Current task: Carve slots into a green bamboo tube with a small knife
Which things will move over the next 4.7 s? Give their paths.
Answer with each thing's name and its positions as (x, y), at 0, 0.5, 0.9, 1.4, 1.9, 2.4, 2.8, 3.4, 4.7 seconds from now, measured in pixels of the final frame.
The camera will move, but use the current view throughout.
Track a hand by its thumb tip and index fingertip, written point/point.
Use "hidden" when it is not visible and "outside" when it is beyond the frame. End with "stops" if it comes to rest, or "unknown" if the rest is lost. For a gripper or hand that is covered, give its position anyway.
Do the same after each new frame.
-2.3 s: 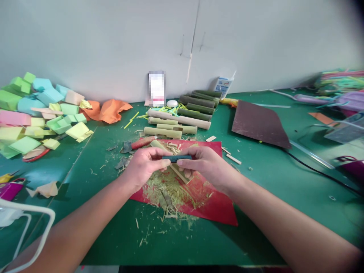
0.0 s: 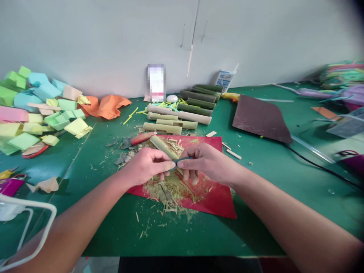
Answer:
small sandpaper piece, brown with blue back: (176, 162) (175, 166) (173, 162) (174, 166) (173, 171) (171, 174) (176, 158) stops
left hand: (176, 165)/(171, 170) (175, 166)/(168, 173) (171, 164)/(165, 171) (172, 166)/(166, 172) (173, 166)/(165, 173) (175, 167)/(166, 174) (172, 157)/(166, 169) (174, 161)/(166, 170) (174, 159)/(162, 170)
right hand: (178, 165)/(182, 172) (178, 168)/(184, 174) (178, 162)/(180, 172) (178, 162)/(185, 171) (177, 164)/(183, 171) (176, 164)/(186, 178) (181, 152)/(189, 163) stops

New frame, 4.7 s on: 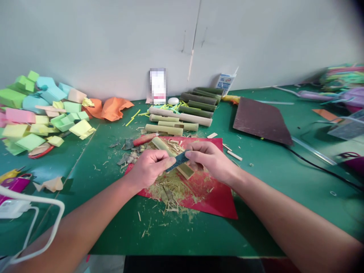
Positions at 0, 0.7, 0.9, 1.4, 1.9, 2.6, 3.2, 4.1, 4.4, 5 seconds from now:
small sandpaper piece, brown with blue back: (179, 160) (180, 158) (180, 157) (180, 155) (176, 157) (174, 155) (176, 161) (177, 167) stops
left hand: (176, 159)/(164, 170) (174, 158)/(168, 169) (175, 158)/(168, 169) (173, 155)/(172, 167) (171, 155)/(167, 171) (171, 152)/(171, 160) (175, 157)/(168, 168) (175, 162)/(169, 170) (175, 163)/(164, 171) (175, 164)/(168, 172)
right hand: (183, 154)/(191, 164) (186, 147)/(192, 165) (185, 150)/(190, 165) (182, 162)/(177, 156) (180, 161)/(177, 161) (181, 159)/(180, 163) (179, 161)/(176, 164) (179, 167)/(177, 171) (178, 169)/(178, 175) (180, 173)/(174, 180)

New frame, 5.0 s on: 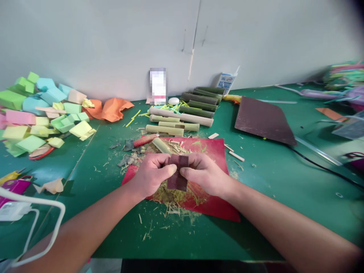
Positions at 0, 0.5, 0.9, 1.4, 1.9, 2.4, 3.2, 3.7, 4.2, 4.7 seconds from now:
small sandpaper piece, brown with blue back: (178, 171) (165, 156) (152, 142) (154, 143) (154, 143) (151, 144) (151, 145) (160, 153) hidden hidden
narrow brown sandpaper strip: hidden (185, 158) (211, 127) (223, 127) (226, 130) stops
slotted green bamboo tube: (167, 149) (167, 149) (167, 149) (167, 149) (167, 149) (175, 159) stops
left hand: (176, 166)/(169, 175) (169, 153)/(164, 163) (154, 139)/(150, 148) (159, 142)/(159, 141) (158, 148)/(160, 141) (155, 147)/(157, 143) (157, 145)/(160, 142) (165, 150)/(167, 152) (165, 150)/(165, 153) (167, 156)/(167, 157)
right hand: (182, 176)/(176, 182) (183, 158)/(178, 164) (212, 126)/(216, 136) (228, 122)/(238, 108) (181, 164)/(189, 159) (179, 173)/(186, 165) (179, 171)/(184, 167) (182, 168)/(187, 170) stops

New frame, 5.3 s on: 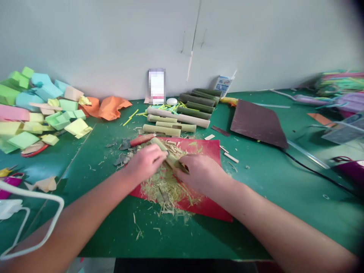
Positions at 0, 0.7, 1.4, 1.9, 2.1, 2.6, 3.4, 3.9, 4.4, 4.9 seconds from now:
small sandpaper piece, brown with blue back: hidden (150, 147) (149, 140) (150, 144) (154, 154) hidden hidden hidden hidden hidden
left hand: (164, 152)/(166, 152) (158, 144)/(162, 142) (160, 145)/(161, 147) (163, 148)/(164, 149) (163, 151)/(166, 151) (165, 153)/(167, 152) (161, 148)/(163, 148) (161, 147)/(163, 146) stops

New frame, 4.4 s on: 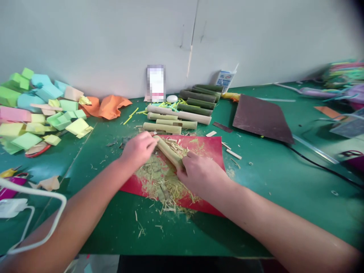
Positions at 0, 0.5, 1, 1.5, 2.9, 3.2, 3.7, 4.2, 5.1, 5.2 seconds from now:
small sandpaper piece, brown with blue back: hidden hidden hidden hidden (148, 144) (148, 142) (149, 142) (147, 140) (154, 155) (150, 146)

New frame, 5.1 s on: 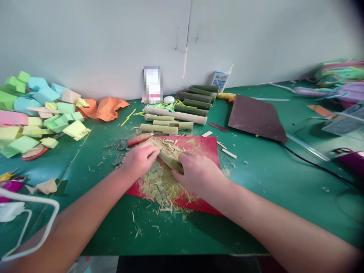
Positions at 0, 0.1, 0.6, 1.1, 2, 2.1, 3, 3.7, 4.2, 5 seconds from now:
small sandpaper piece, brown with blue back: (151, 154) (146, 145) (145, 146) (153, 154) (149, 150) (146, 151) (137, 142) (141, 145) stops
left hand: (157, 148)/(161, 147) (157, 148)/(160, 148) (154, 144)/(158, 143) (157, 148)/(160, 147) (154, 145)/(157, 148) (155, 146)/(158, 148) (148, 139)/(149, 143) (150, 143)/(154, 140) (155, 145)/(156, 148) (153, 147)/(156, 148)
right hand: (176, 168)/(182, 167) (176, 169)/(182, 167) (175, 168)/(182, 165) (175, 167)/(180, 167) (176, 170)/(179, 166) (176, 170)/(179, 168) (177, 168)/(180, 167) (176, 163)/(182, 159) (176, 165)/(180, 164) (176, 167)/(179, 165)

